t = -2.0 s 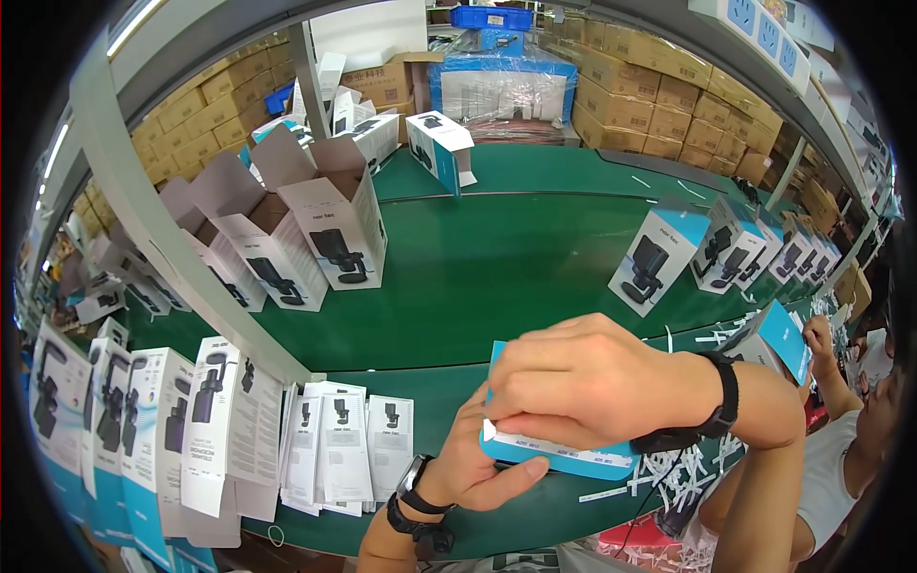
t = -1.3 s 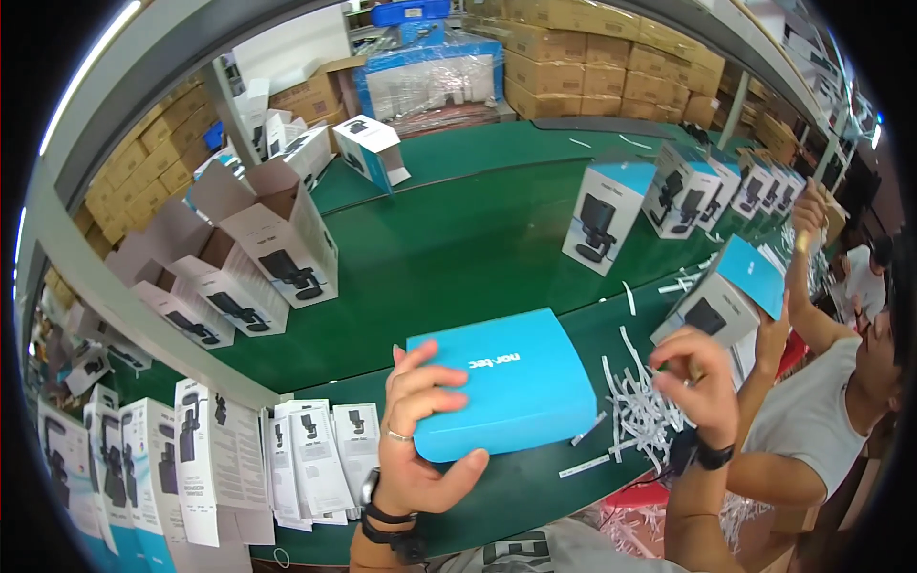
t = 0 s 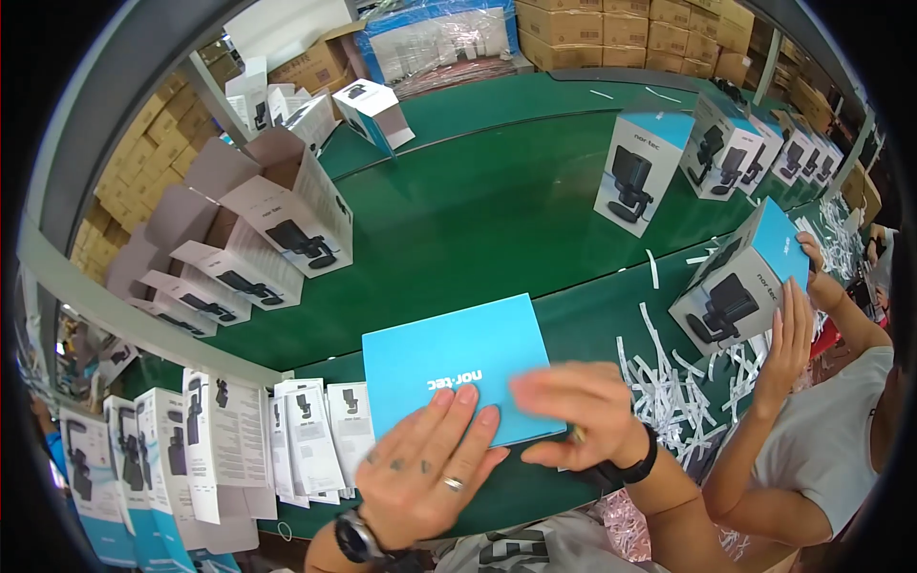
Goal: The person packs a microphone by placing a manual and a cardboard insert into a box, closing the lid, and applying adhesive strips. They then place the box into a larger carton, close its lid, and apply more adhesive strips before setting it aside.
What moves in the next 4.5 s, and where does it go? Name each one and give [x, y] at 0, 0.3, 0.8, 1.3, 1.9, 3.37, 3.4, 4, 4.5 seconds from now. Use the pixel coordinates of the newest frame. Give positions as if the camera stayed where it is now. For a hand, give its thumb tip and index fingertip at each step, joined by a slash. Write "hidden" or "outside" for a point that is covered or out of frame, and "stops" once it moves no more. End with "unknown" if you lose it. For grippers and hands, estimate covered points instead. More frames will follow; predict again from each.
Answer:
blue and white microphone box: [458, 372] [459, 369] [517, 210] [542, 213] stops
blue and white microphone box: [244, 261] [244, 261] [244, 261] [270, 265] [416, 330] [471, 344] [467, 344] [447, 361] [454, 356]
small yellow blade cutter: [577, 433] [583, 381] [585, 332] [559, 344] [581, 386] [606, 395] [605, 394] [591, 414] [566, 448]
white folded manual: hidden hidden hidden [316, 438] hidden [253, 461] [257, 443] hidden hidden
left hand: [494, 462]/[491, 413] [449, 447]/[444, 343] [523, 179]/[498, 144] [246, 261]/[234, 257] [359, 474]/[346, 470] [247, 533]/[168, 532] [260, 514]/[169, 515] [367, 447]/[303, 397] [477, 458]/[464, 414]
right hand: [519, 445]/[522, 403] [528, 452]/[506, 394] [575, 314]/[572, 309] [544, 335]/[544, 334] [550, 417]/[546, 332] [576, 399]/[572, 385] [575, 399]/[570, 385] [565, 417]/[544, 379] [518, 439]/[495, 405]

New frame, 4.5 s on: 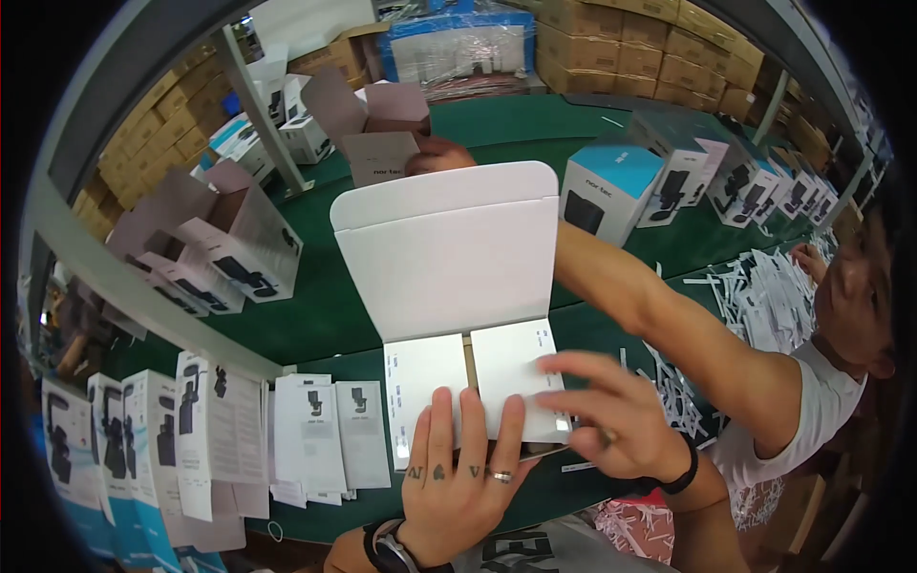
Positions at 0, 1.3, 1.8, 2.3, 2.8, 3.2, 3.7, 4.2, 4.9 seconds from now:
blue and white microphone box: [470, 358] [451, 351] [473, 344] [480, 341] [470, 343] [445, 432] [476, 456] [476, 420] [489, 395]
small yellow blade cutter: [608, 434] [575, 366] [408, 351] [425, 376] [604, 220] [528, 462] [362, 448] [454, 473] [614, 444]
left hand: [511, 454]/[504, 409] [512, 453]/[497, 405] [519, 460]/[518, 418] [524, 468]/[525, 425] [516, 461]/[511, 402] [448, 498]/[437, 449] [468, 504]/[463, 472] [483, 500]/[475, 461] [454, 473]/[459, 462]
right hand: [562, 430]/[540, 398] [557, 385]/[555, 355] [426, 356]/[421, 345] [423, 393]/[414, 374] [576, 258]/[553, 245] [509, 457]/[472, 435] [380, 459]/[369, 438] [451, 504]/[431, 485] [556, 452]/[564, 417]

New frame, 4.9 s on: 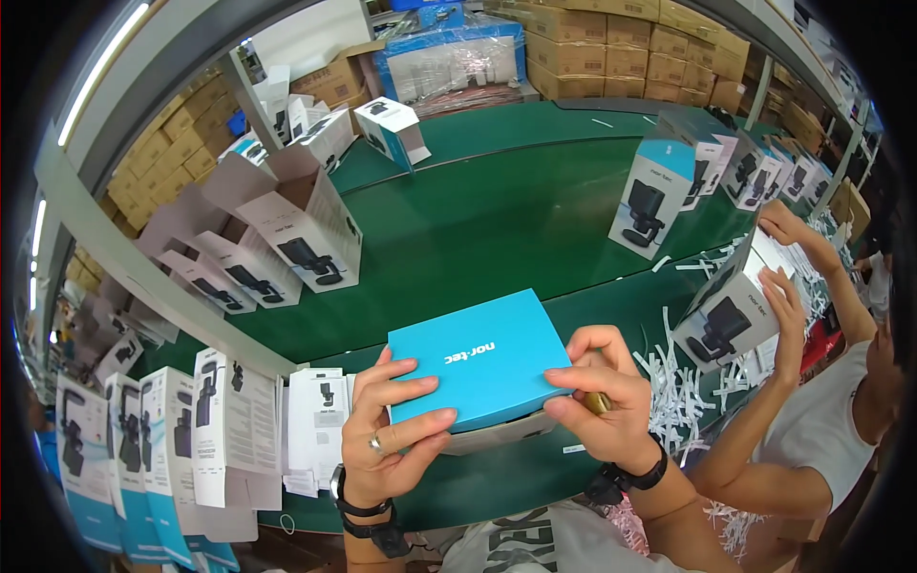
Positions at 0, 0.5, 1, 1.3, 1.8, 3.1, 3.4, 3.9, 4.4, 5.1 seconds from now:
blue and white microphone box: [480, 365] [466, 385] [480, 396] [506, 410] [512, 364] [587, 176] stops
blue and white microphone box: [254, 264] [254, 264] [254, 264] [254, 264] [254, 264] hidden hidden [470, 330] [489, 356] [518, 353]
small yellow blade cutter: [595, 403] [571, 444] [582, 470] [604, 430] [627, 379] hidden [566, 310] [620, 320] hidden hidden
white folded manual: [328, 423] [328, 423] [328, 423] [328, 423] hidden hidden hidden hidden hidden outside
left hand: [449, 437]/[450, 420] [439, 463]/[434, 429] [498, 475]/[481, 438] [497, 484]/[457, 388] [554, 388]/[546, 293] [401, 251]/[366, 226] [298, 319]/[246, 314] [428, 401]/[417, 369] [346, 442]/[324, 418] outside/[100, 516]
right hand: [541, 413]/[544, 377] [522, 454]/[524, 427] [550, 477]/[549, 447] [551, 470]/[549, 411] [593, 377]/[599, 334] [558, 305]/[553, 295] [562, 313]/[557, 300] [602, 400]/[599, 269] [567, 457]/[559, 343] [594, 445]/[570, 345]

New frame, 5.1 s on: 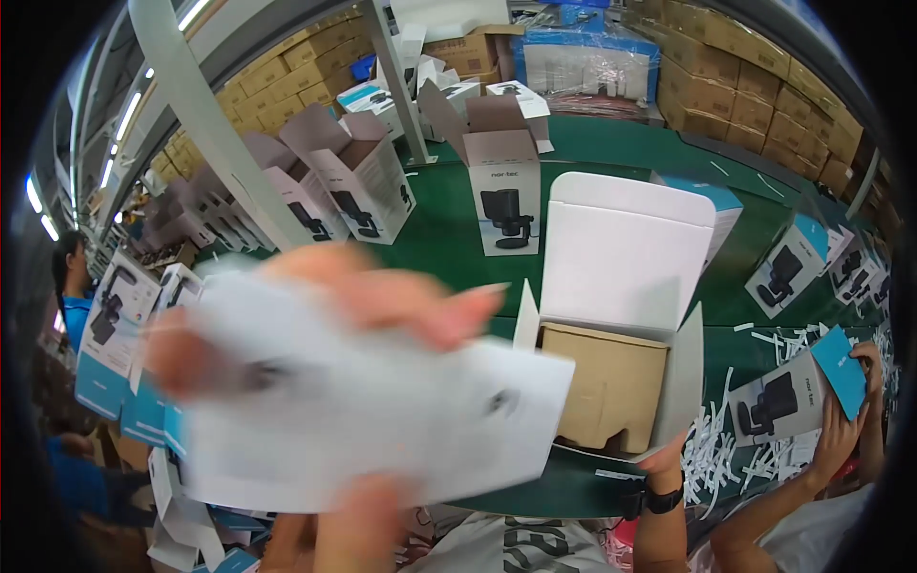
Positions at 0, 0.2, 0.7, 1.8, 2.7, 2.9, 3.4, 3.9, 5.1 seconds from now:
blue and white microphone box: [609, 351] [615, 356] [607, 349] hidden [602, 340] [604, 346] [606, 338] [639, 314] [593, 384]
small yellow blade cutter: hidden hidden [697, 434] [698, 354] [609, 333] [584, 309] [591, 315] [588, 322] [639, 376]
left hand: [443, 531]/[259, 280] [563, 400]/[588, 289] [620, 449]/[630, 390] unknown
right hand: [642, 455]/[652, 364] [641, 461]/[668, 363] [674, 429]/[676, 401] [673, 367]/[684, 357] [604, 347]/[601, 314] [574, 316]/[574, 305] [579, 318]/[583, 308] [590, 326]/[590, 311] [603, 400]/[611, 368]

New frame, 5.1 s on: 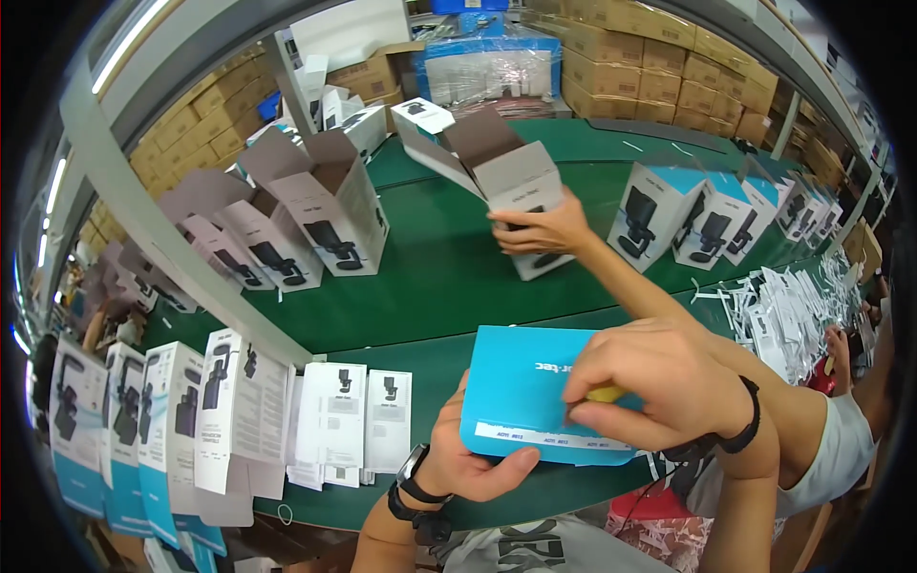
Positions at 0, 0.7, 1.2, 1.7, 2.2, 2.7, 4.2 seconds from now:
blue and white microphone box: [545, 394] [546, 403] [573, 375] [551, 370] [548, 371] [539, 392] [572, 315]
small yellow blade cutter: [602, 394] [536, 414] [775, 354] [652, 431] [641, 446] [631, 462] [636, 343]
white adhesive backing strip: [552, 438] [554, 450] [744, 415] hidden hidden hidden hidden
left hand: [528, 451]/[532, 425] [524, 457]/[529, 440] [539, 409]/[505, 363] [517, 436]/[517, 415] [535, 478]/[545, 426] [561, 466]/[546, 417] [542, 332]/[532, 274]
right hand: [570, 428]/[570, 393] [525, 435]/[517, 422] [744, 365]/[755, 332] [607, 433]/[610, 395] [598, 437]/[609, 407] [583, 448]/[590, 433] [622, 327]/[630, 317]

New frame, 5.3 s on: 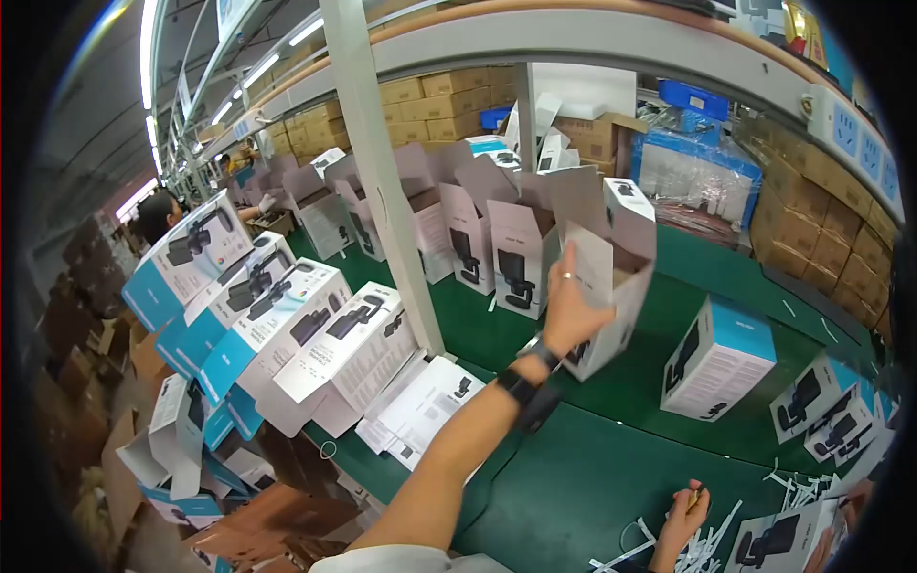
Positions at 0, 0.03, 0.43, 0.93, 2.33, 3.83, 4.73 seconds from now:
blue and white microphone box: [605, 286] [615, 299] [663, 459] [656, 466] [630, 433] [650, 441] [645, 437]
small yellow blade cutter: [692, 499] [697, 499] hidden hidden [721, 506] [733, 431] [653, 403]
left hand: [603, 303]/[558, 244] [611, 319]/[568, 252] [555, 486]/[582, 410] [419, 386]/[407, 358] [609, 499]/[623, 403] [652, 480]/[672, 448] [638, 503]/[656, 469]
right hand: [684, 492]/[687, 484] [690, 493]/[694, 485] [667, 518]/[673, 499] [668, 522]/[674, 508] [703, 499]/[706, 466] [715, 434]/[730, 420] [641, 399]/[647, 394]

